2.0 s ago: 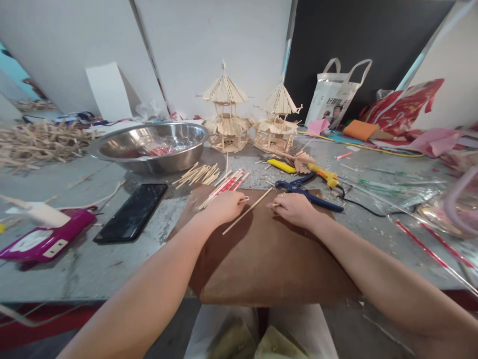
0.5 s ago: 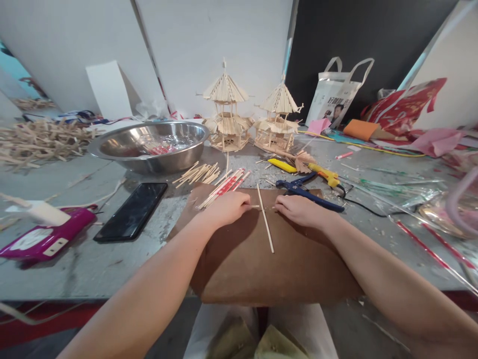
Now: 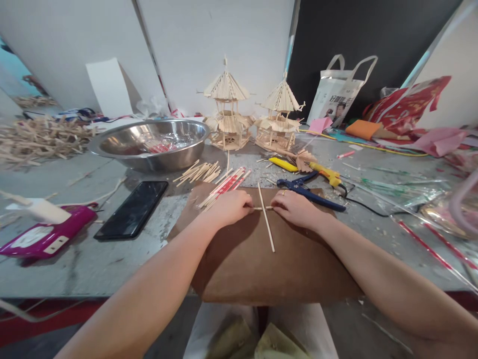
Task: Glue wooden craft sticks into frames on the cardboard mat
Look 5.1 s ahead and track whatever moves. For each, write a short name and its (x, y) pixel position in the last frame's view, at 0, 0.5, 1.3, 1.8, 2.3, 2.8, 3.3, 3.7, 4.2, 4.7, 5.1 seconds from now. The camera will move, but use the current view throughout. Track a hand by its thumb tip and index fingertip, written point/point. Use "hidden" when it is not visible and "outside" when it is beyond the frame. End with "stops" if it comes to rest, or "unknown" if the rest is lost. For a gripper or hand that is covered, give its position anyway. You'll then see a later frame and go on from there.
short wooden stick: (253, 208) (254, 209) (254, 209) (254, 209) (254, 209) (254, 209) (252, 204) (251, 192) stops
short wooden stick: (273, 207) (273, 209) (273, 209) (273, 209) (273, 209) (273, 208) (281, 210) stops
yellow hot glue gun: (327, 174) (327, 174) (327, 174) (327, 174) (327, 174) (327, 174) (327, 174) (327, 174) (328, 172) (338, 153) (330, 149)
left hand: (252, 209)/(250, 210) (253, 210)/(252, 211) (254, 209)/(250, 215) (252, 210)/(251, 214) (252, 210)/(251, 214) (253, 210)/(251, 214) (250, 205)/(250, 208) (248, 194)/(247, 196) stops
right hand: (275, 207)/(272, 209) (273, 209)/(270, 210) (273, 209)/(269, 210) (273, 209)/(269, 210) (272, 209)/(269, 210) (272, 208)/(269, 210) (277, 202)/(275, 204) (318, 172)/(321, 170) (325, 175)/(327, 177) (331, 165)/(340, 160) (310, 171)/(308, 167)

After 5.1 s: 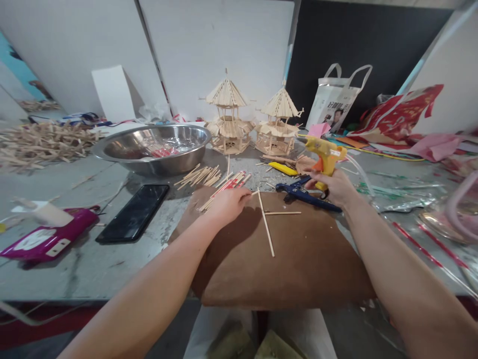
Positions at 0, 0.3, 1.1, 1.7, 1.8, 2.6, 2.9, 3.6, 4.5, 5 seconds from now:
yellow hot glue gun: (326, 155) (307, 169) (297, 179) (296, 179) (296, 179) (295, 180) (295, 180) (296, 179) (308, 172) (328, 170)
right hand: (309, 176)/(307, 172) (304, 183)/(297, 178) (294, 186)/(294, 191) (292, 187)/(294, 192) (291, 187)/(294, 193) (291, 187)/(296, 194) (290, 187)/(296, 196) (291, 187)/(295, 195) (300, 176)/(301, 184) (320, 175)/(322, 175)

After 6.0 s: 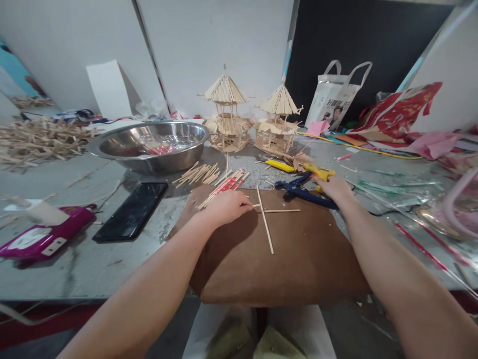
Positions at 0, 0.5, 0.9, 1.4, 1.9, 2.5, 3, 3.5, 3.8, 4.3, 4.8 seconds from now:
short wooden stick: (252, 205) (251, 204) (253, 204) (253, 202) (250, 187) (255, 195) (250, 191) (250, 191) (249, 191) (245, 188) (244, 187)
short wooden stick: (282, 210) (282, 210) (277, 211) (277, 204) (278, 199) (276, 191) (267, 190) (267, 191) (265, 191) (261, 186) (260, 185)
yellow hot glue gun: (322, 176) (322, 175) (322, 175) (322, 175) (322, 175) (322, 175) (321, 175) (324, 170) (328, 161) (311, 170) (308, 173)
left hand: (252, 208)/(250, 211) (252, 206)/(251, 210) (253, 206)/(251, 210) (252, 204)/(252, 207) (248, 191)/(246, 194) (265, 202)/(262, 207) (258, 198)/(253, 203) (258, 199)/(252, 206) (256, 199)/(251, 205) (252, 194)/(248, 199) (250, 192)/(246, 197)
right hand: (315, 177)/(323, 184) (291, 188)/(290, 188) (278, 209)/(279, 211) (279, 204)/(278, 208) (275, 195)/(275, 196) (273, 196)/(272, 195) (326, 172)/(327, 180) (318, 176)/(321, 175) (318, 171)/(321, 170) (309, 176)/(304, 179) (310, 172)/(303, 183)

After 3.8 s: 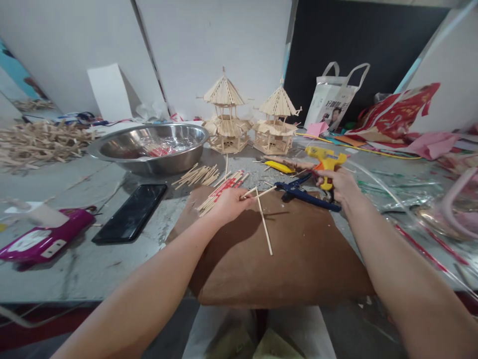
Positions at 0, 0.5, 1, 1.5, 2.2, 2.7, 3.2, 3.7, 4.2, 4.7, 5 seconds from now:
yellow hot glue gun: (327, 163) (310, 171) (307, 174) (306, 174) (306, 173) (306, 173) (306, 174) (324, 164) (322, 175) stops
left hand: (255, 200)/(250, 206) (251, 196)/(247, 200) (249, 193)/(245, 198) (250, 194)/(246, 200) (249, 193)/(246, 199) (249, 193)/(245, 199) (248, 193)/(245, 200) (250, 193)/(247, 198) (251, 195)/(247, 201) (258, 196)/(253, 202) (262, 199)/(259, 206)
right hand: (317, 172)/(320, 171) (308, 177)/(303, 180) (308, 173)/(302, 184) (306, 175)/(303, 186) (306, 175)/(307, 187) (306, 175)/(306, 186) (305, 175)/(304, 186) (318, 167)/(319, 171) (319, 174)/(324, 186) (289, 183)/(287, 185) (268, 196)/(260, 195)

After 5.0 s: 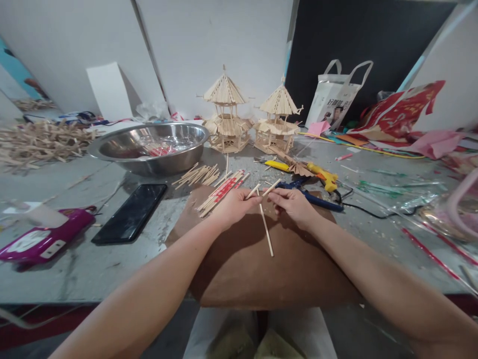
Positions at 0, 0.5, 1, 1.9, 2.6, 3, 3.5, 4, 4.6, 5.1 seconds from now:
short wooden stick: (252, 191) (251, 191) (251, 210) (253, 212) (253, 213) stops
short wooden stick: (271, 187) (282, 196) (279, 209) stops
left hand: (262, 199)/(260, 206) (254, 193)/(251, 200) (249, 212)/(249, 213) (250, 213)/(246, 216) (250, 213)/(248, 220) (250, 213)/(249, 219) (251, 213)/(249, 220) (251, 214)/(249, 220) stops
right hand: (268, 196)/(261, 195) (280, 198)/(278, 200) (281, 210)/(279, 212) (279, 213)/(276, 213) stops

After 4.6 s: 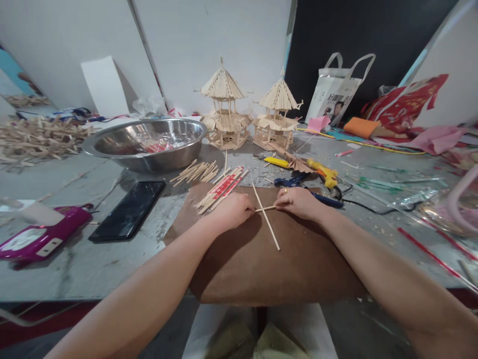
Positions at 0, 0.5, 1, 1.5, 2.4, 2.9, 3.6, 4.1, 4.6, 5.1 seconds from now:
short wooden stick: (276, 205) (276, 205) (276, 205) (276, 205) (276, 205) (276, 205) (276, 206) (275, 206) (276, 204) (274, 195)
right hand: (277, 207)/(274, 210) (277, 207)/(273, 210) (277, 207)/(275, 210) (277, 207)/(275, 210) (277, 207)/(275, 211) (277, 207)/(276, 212) (276, 207)/(274, 210) (276, 207)/(273, 209) (278, 205)/(277, 208) (274, 198)/(273, 201)

